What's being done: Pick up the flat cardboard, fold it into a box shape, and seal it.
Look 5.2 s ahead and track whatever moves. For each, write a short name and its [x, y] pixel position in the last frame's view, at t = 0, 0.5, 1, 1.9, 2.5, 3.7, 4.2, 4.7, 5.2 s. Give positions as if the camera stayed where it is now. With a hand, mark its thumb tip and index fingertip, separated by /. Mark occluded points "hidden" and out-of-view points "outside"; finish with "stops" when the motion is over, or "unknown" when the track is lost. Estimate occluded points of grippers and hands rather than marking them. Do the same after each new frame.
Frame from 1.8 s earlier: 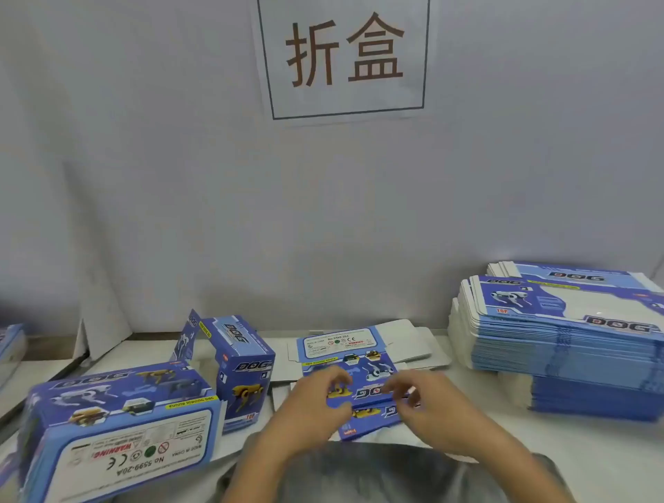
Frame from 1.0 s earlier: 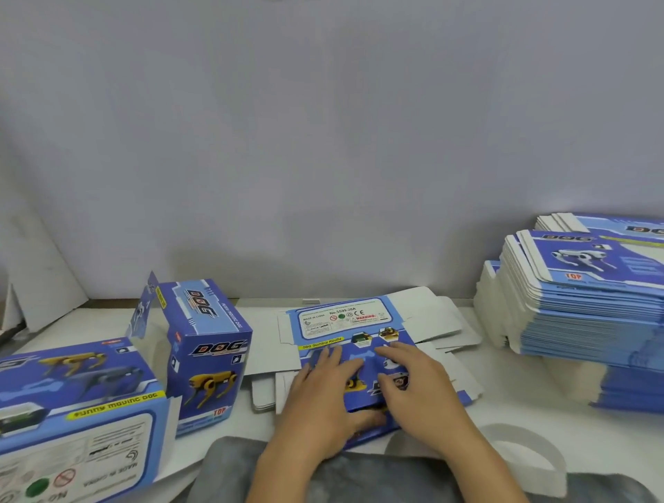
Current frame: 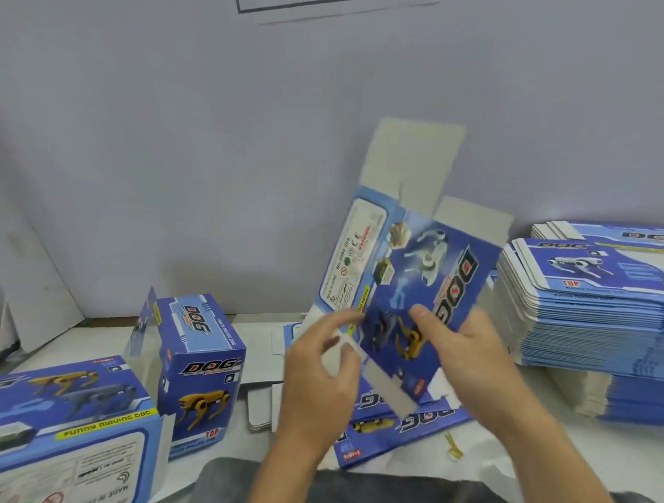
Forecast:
blue DOG toy box: [405, 285] [373, 296] [370, 299] [370, 320] [362, 345] [378, 363] [364, 353] [432, 312] [427, 399]
left hand: [351, 337]/[367, 308] [348, 305]/[305, 267] [364, 332]/[302, 264] [348, 287]/[347, 260] [350, 286]/[280, 210] [323, 271]/[333, 227] [277, 272]/[311, 275] [314, 247]/[329, 221] [318, 276]/[325, 275]
right hand: [416, 303]/[407, 301] [422, 298]/[439, 256] [424, 301]/[436, 237] [404, 279]/[407, 230] [373, 285]/[421, 188] [426, 264]/[399, 237] [441, 274]/[393, 276] [534, 191]/[535, 168] [445, 289]/[382, 335]

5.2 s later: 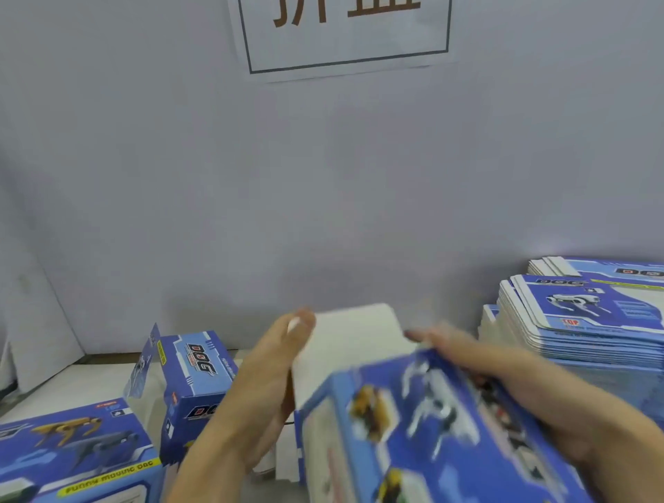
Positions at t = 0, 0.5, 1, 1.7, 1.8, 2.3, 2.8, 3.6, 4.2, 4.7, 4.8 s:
blue DOG toy box: [436, 446] [422, 459] [424, 458] [441, 435] [442, 424] [393, 349] [385, 374] [384, 368] [377, 375] stops
left hand: [324, 318]/[331, 315] [341, 348]/[342, 338] [348, 354]/[343, 334] [384, 333]/[371, 306] [398, 339]/[381, 304] [315, 267]/[331, 241] [322, 291]/[299, 245] [333, 284]/[335, 262] [331, 299]/[342, 287] [337, 299]/[344, 287] [339, 305]/[349, 292]
right hand: [450, 338]/[388, 375] [407, 366]/[394, 367] [406, 352]/[391, 327] [451, 307]/[456, 289] [468, 284]/[465, 274] [434, 259]/[419, 210] [424, 284]/[420, 237] [424, 278]/[409, 259] [419, 290]/[406, 284] [421, 297]/[407, 294] [420, 304]/[407, 301]

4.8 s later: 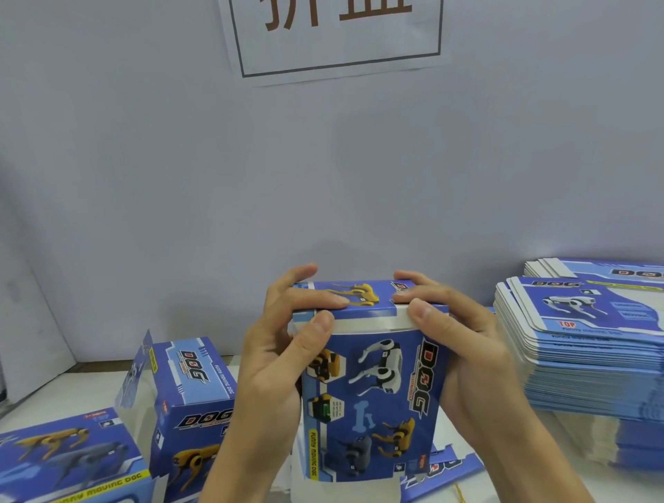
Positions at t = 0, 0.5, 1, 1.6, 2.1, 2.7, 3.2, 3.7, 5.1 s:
blue DOG toy box: [370, 386] [365, 395] [366, 389] [369, 397] [369, 401] [375, 399] [370, 400] [371, 396] [338, 335]
left hand: [329, 311]/[340, 297] [327, 297]/[333, 288] [353, 320]/[343, 304] [332, 320]/[336, 307] [335, 306]/[337, 298] [350, 331]/[352, 305] [352, 314]/[342, 298] [362, 336]/[347, 308] [297, 297]/[274, 281]
right hand: [413, 309]/[400, 306] [410, 287]/[392, 282] [411, 302]/[395, 300] [420, 308]/[393, 296] [417, 305]/[396, 296] [412, 315]/[398, 302] [408, 307]/[394, 306] [400, 323]/[389, 294] [442, 301]/[430, 281]

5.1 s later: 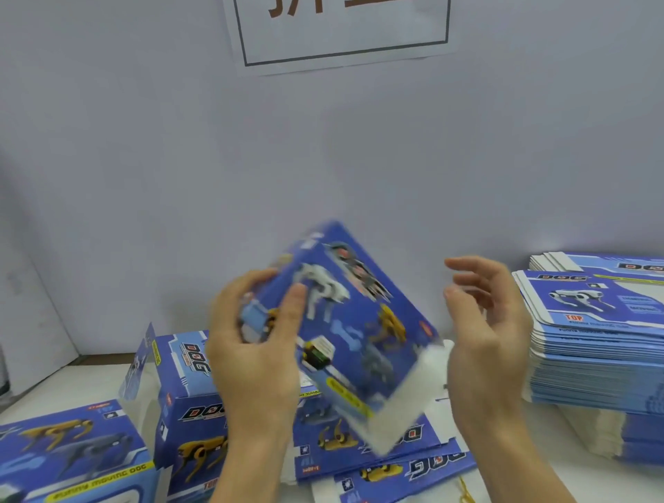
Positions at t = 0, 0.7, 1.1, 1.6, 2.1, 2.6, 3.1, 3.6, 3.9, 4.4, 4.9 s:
blue DOG toy box: [344, 327] [405, 302] [373, 394] [368, 397] [364, 394] [362, 395] [366, 398] [376, 400] [387, 407] [364, 395] [366, 403]
left hand: [303, 288]/[280, 272] [383, 330]/[352, 318] [339, 305]/[318, 283] [346, 323]/[322, 285] [336, 309]/[326, 289] [339, 317]/[323, 274] [340, 313]/[340, 303] [322, 313]/[360, 308] [345, 319]/[373, 306] [302, 316]/[332, 302] [311, 318]/[337, 307]
right hand: [449, 293]/[437, 272] [427, 308]/[422, 292] [388, 380]/[391, 303] [389, 328]/[398, 271] [395, 335]/[400, 274] [388, 327]/[391, 276] [396, 327]/[385, 279] [417, 303]/[405, 291] [453, 320]/[445, 338] [383, 307]/[385, 263] [409, 317]/[386, 285]

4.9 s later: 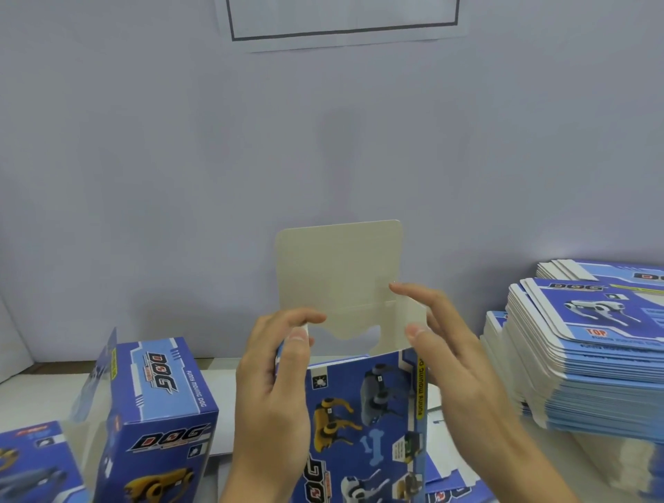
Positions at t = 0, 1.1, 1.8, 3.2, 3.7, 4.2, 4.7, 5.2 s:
blue DOG toy box: [361, 436] [353, 367] [352, 368] [373, 416] [371, 431] [361, 427] [409, 379] [343, 463]
left hand: [295, 328]/[328, 314] [399, 428]/[385, 312] [399, 425]/[382, 310] [364, 349]/[334, 309] [312, 313]/[308, 271] [289, 310]/[309, 334] [273, 309]/[296, 296] [322, 362]/[329, 353]
right hand: [415, 329]/[387, 289] [446, 345]/[442, 364] [437, 329]/[430, 352] [443, 281]/[396, 301] [402, 317]/[411, 261] [432, 332]/[391, 334] [482, 284]/[439, 272] [388, 356]/[385, 339]

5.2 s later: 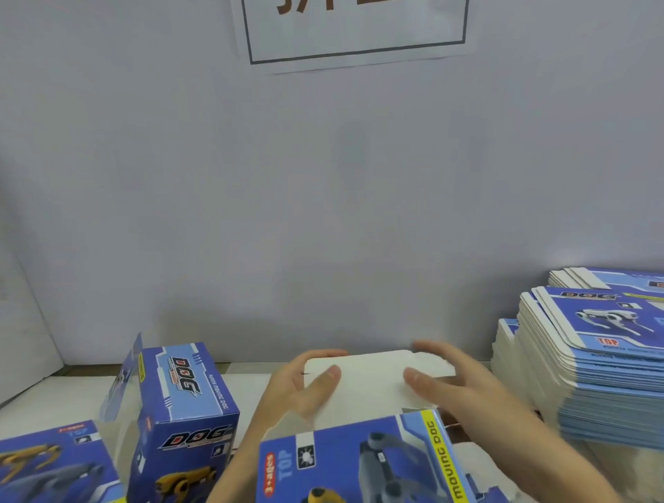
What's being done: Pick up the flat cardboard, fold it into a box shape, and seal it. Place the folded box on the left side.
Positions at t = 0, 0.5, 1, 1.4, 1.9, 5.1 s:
blue DOG toy box: [358, 467] [372, 474] [394, 428] [375, 391] outside hidden
blue DOG toy box: [178, 427] [178, 427] [178, 427] [178, 427] [178, 427] [345, 319]
left hand: [336, 368]/[343, 359] [353, 392]/[359, 372] [365, 432]/[368, 392] [338, 401]/[330, 310] [292, 391]/[244, 339] [365, 364]/[257, 261]
right hand: [400, 363]/[398, 346] [397, 382]/[387, 369] [488, 336]/[492, 321] [499, 342]/[462, 340] [436, 368]/[414, 361] [374, 360]/[393, 310]

